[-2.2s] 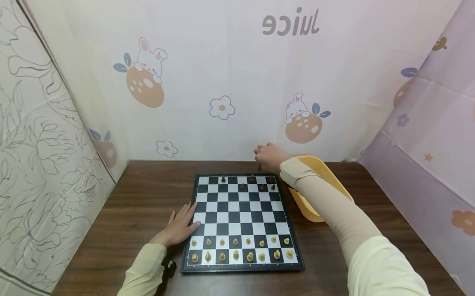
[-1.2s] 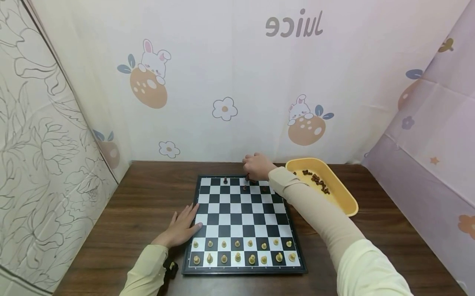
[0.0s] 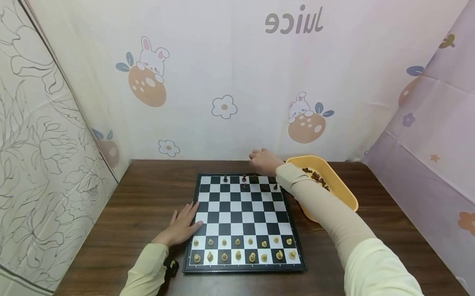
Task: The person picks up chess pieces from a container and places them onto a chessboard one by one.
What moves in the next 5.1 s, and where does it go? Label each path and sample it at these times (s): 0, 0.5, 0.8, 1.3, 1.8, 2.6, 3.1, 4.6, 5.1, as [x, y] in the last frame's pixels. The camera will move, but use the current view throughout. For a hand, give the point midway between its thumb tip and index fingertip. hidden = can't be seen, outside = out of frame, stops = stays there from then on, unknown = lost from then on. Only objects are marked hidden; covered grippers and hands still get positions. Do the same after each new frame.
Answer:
right hand: [261, 168] [284, 163] [298, 162] [315, 164] [319, 166] [315, 170] [318, 172] [322, 166] [319, 163]

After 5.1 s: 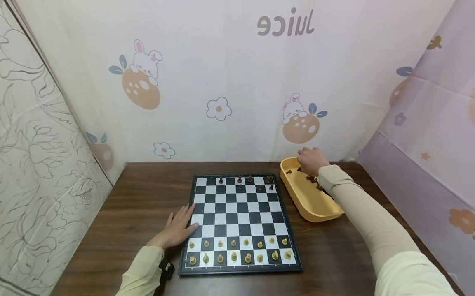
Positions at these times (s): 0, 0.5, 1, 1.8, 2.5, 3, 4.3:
dark brown chess queen: [300, 169] [297, 166] [284, 165] [254, 165] [237, 172] [229, 178] [230, 180]
right hand: [313, 164] [310, 161] [295, 160] [263, 160] [245, 168] [237, 174] [260, 161]

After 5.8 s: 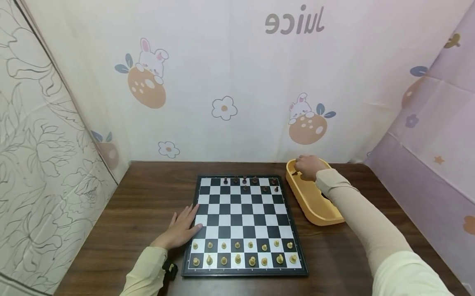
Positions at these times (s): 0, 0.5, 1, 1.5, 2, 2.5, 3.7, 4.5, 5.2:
dark brown chess pawn: [295, 173] [295, 173] [294, 173] [293, 172] [295, 173] [306, 174] [274, 173] [242, 177] [228, 185]
right hand: [309, 174] [305, 177] [306, 176] [306, 175] [308, 175] [316, 173] [283, 171] [252, 177] [234, 187]

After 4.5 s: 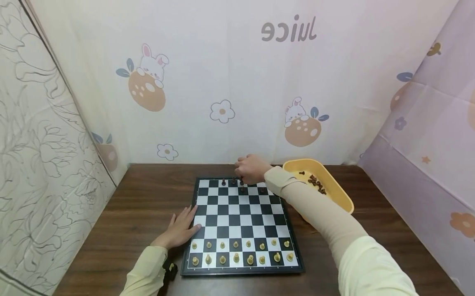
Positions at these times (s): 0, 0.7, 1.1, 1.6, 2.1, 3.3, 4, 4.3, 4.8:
dark brown chess pawn: [240, 178] [226, 186] [223, 188] stops
right hand: [249, 177] [232, 187] [230, 188] [236, 183] [258, 173] [309, 171] [318, 176] stops

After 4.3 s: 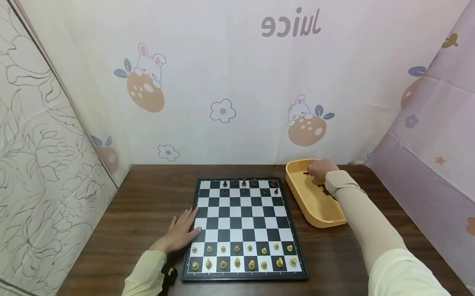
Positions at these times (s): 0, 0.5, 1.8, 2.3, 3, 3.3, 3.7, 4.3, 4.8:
dark brown chess knight: hidden hidden hidden [307, 170] [288, 167] [275, 167] [261, 167] [239, 173] [224, 176]
right hand: [324, 178] [322, 180] [325, 178] [319, 170] [298, 168] [287, 168] [271, 169] [248, 173] [233, 176]

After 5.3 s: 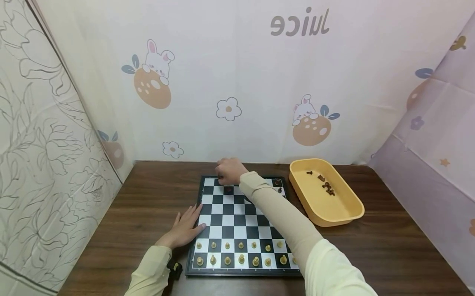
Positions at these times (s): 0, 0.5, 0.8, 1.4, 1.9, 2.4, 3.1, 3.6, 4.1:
right hand: [227, 179] [225, 181] [227, 181] [232, 177] [247, 166] [267, 160] [306, 160] [327, 168] [338, 175]

